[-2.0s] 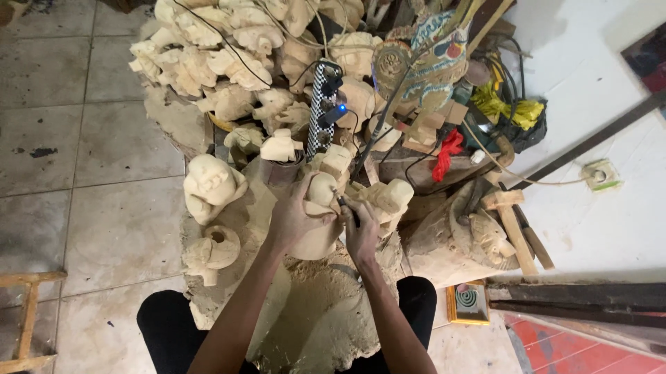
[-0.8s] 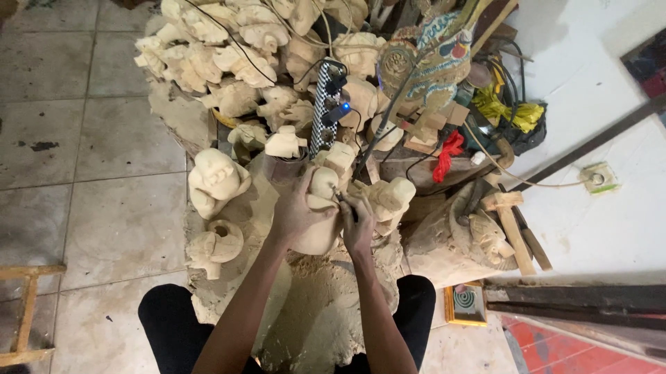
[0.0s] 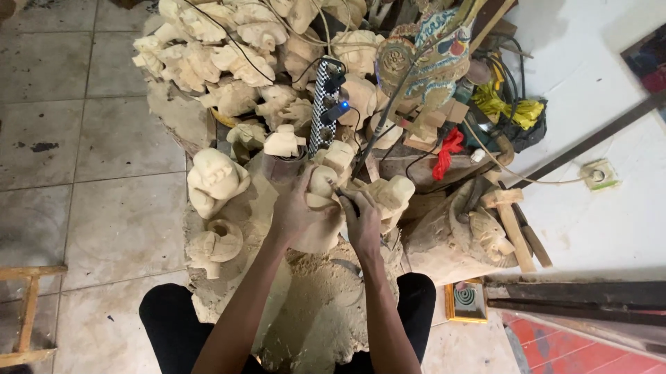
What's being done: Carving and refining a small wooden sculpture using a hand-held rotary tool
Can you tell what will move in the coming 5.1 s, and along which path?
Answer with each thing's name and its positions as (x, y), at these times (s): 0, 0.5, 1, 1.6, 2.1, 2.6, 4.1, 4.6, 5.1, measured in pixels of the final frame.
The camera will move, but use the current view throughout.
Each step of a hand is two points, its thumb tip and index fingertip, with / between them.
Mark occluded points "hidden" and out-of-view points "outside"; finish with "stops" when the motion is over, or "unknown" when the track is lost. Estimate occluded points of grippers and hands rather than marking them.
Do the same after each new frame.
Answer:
pale wooden figurine with round head and blocky body: (317, 212) (316, 213) (317, 213) (318, 213) (318, 213) (318, 212) (308, 203) stops
black hand-held rotary tool: (352, 205) (355, 204) (359, 212) (360, 210) (358, 208) (355, 207) (336, 211) stops
left hand: (340, 210)/(320, 163) (340, 210)/(318, 165) (336, 215)/(316, 164) (335, 215)/(316, 162) (336, 215)/(317, 162) (338, 212)/(318, 162) (326, 218)/(297, 165) stops
right hand: (340, 198)/(339, 193) (346, 200)/(346, 195) (346, 205)/(342, 202) (345, 204)/(340, 197) (341, 201)/(340, 197) (337, 199)/(337, 197) (330, 212)/(330, 210) (328, 212)/(331, 207) (331, 207)/(332, 204)

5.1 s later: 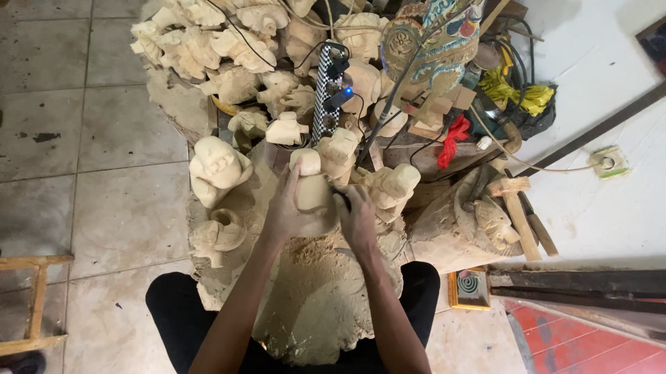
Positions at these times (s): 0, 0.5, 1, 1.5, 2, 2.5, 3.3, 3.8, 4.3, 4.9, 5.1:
black hand-held rotary tool: (344, 201) (426, 198) (421, 202) (426, 201) (433, 202) (413, 202) (416, 204) (417, 209) (424, 206) (453, 209) (419, 210)
right hand: (335, 196)/(336, 194) (331, 201)/(335, 198) (334, 204)/(338, 199) (339, 200)/(341, 196) (340, 198)/(342, 192) (340, 196)/(342, 190) (356, 194)/(353, 190) (348, 215)/(358, 197) (360, 218)/(360, 180) (355, 223)/(357, 181) (365, 226)/(357, 186)

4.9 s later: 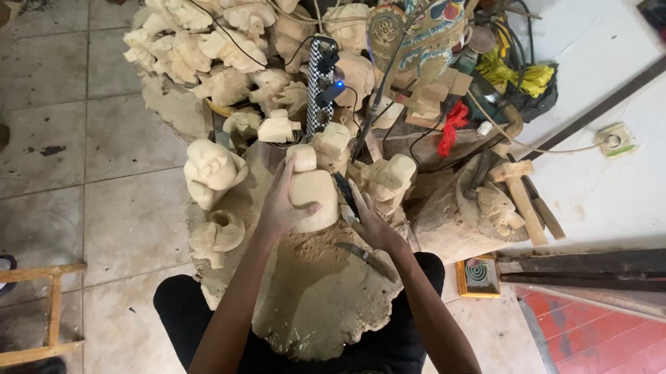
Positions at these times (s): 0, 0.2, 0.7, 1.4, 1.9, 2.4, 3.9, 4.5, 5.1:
pale wooden figurine with round head and blocky body: (311, 192) (312, 192) (310, 192) (310, 192) (308, 190) (311, 191) (321, 197) (312, 204) (315, 207)
black hand-held rotary tool: (347, 194) (349, 197) (350, 198) (373, 207) stops
small blue-grey sandpaper piece: (349, 216) (349, 216) (349, 216) (351, 217) (330, 182) (319, 181) (310, 181) (316, 195) (311, 190)
left hand: (322, 207)/(294, 153) (323, 209)/(294, 153) (322, 208)/(293, 154) (322, 207)/(293, 152) (323, 199)/(289, 145) (311, 199)/(316, 185) (311, 198)/(314, 192) (319, 205)/(326, 187) (309, 202)/(318, 188)
right hand: (351, 216)/(350, 175) (362, 219)/(350, 179) (363, 217)/(357, 189) (356, 205)/(359, 209) (340, 190)/(338, 190) (342, 193)/(353, 192) (337, 193)/(362, 172) (328, 198)/(349, 170) (334, 208)/(347, 178)

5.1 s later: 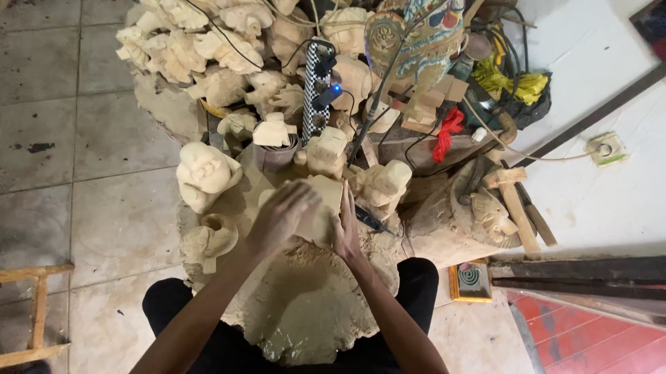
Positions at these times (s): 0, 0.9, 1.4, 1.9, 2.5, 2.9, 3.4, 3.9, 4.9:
small blue-grey sandpaper piece: (308, 194) (310, 201) (315, 199) (310, 196) (313, 196) (304, 189) (311, 195) (319, 204) (314, 194)
left hand: (305, 205)/(315, 191) (301, 221)/(321, 202) (306, 215)/(324, 203) (310, 215)/(317, 200) (310, 216)/(324, 202) (303, 207)/(315, 194) (313, 211)/(325, 198) (313, 220)/(326, 208) (305, 209)/(318, 198)
right hand: (331, 212)/(344, 182) (336, 200)/(329, 179) (338, 205)/(343, 172) (341, 197)/(345, 174) stops

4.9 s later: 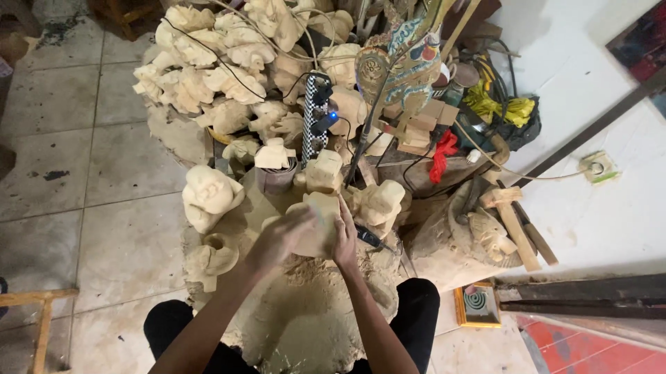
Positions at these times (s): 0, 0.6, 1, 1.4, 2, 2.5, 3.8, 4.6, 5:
small blue-grey sandpaper piece: (311, 214) (311, 213) (311, 210) (312, 212) (307, 225) (321, 223) (313, 206) (318, 202) (312, 205)
left hand: (302, 229)/(314, 218) (305, 227)/(315, 217) (306, 219)/(320, 210) (303, 223)/(315, 216) (296, 237)/(308, 225) (322, 239)/(330, 223) (313, 221)/(324, 205) (322, 214)/(329, 207) (321, 216)/(327, 210)

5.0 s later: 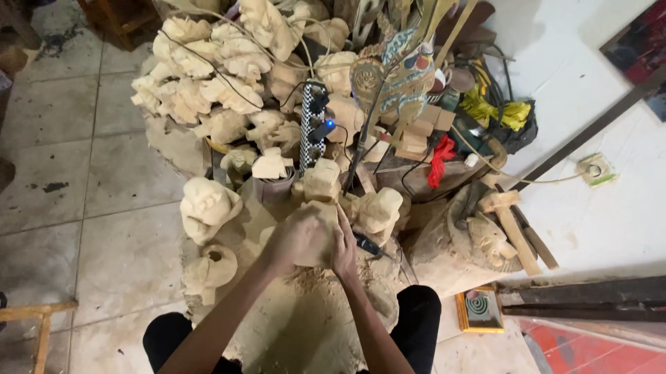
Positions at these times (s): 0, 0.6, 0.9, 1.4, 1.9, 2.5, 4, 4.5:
pale wooden figurine with round head and blocky body: (311, 235) (309, 235) (311, 236) (310, 234) (312, 236) (301, 239) (303, 237) (297, 231)
small blue-grey sandpaper piece: (310, 215) (313, 212) (306, 213) (309, 216) (312, 217) (303, 216) (330, 224) (319, 227)
left hand: (319, 226)/(325, 219) (321, 223)/(323, 217) (309, 218)/(311, 221) (321, 238)/(326, 234) (312, 226)/(316, 216) (303, 259)/(288, 205) (293, 236)/(281, 214) (292, 228)/(279, 215)
right hand: (338, 226)/(338, 203) (337, 227)/(338, 204) (339, 225)/(339, 203) (340, 224)/(339, 202) (339, 227)/(339, 205) (306, 237)/(304, 219) (329, 242)/(331, 223) (326, 240)/(318, 227)

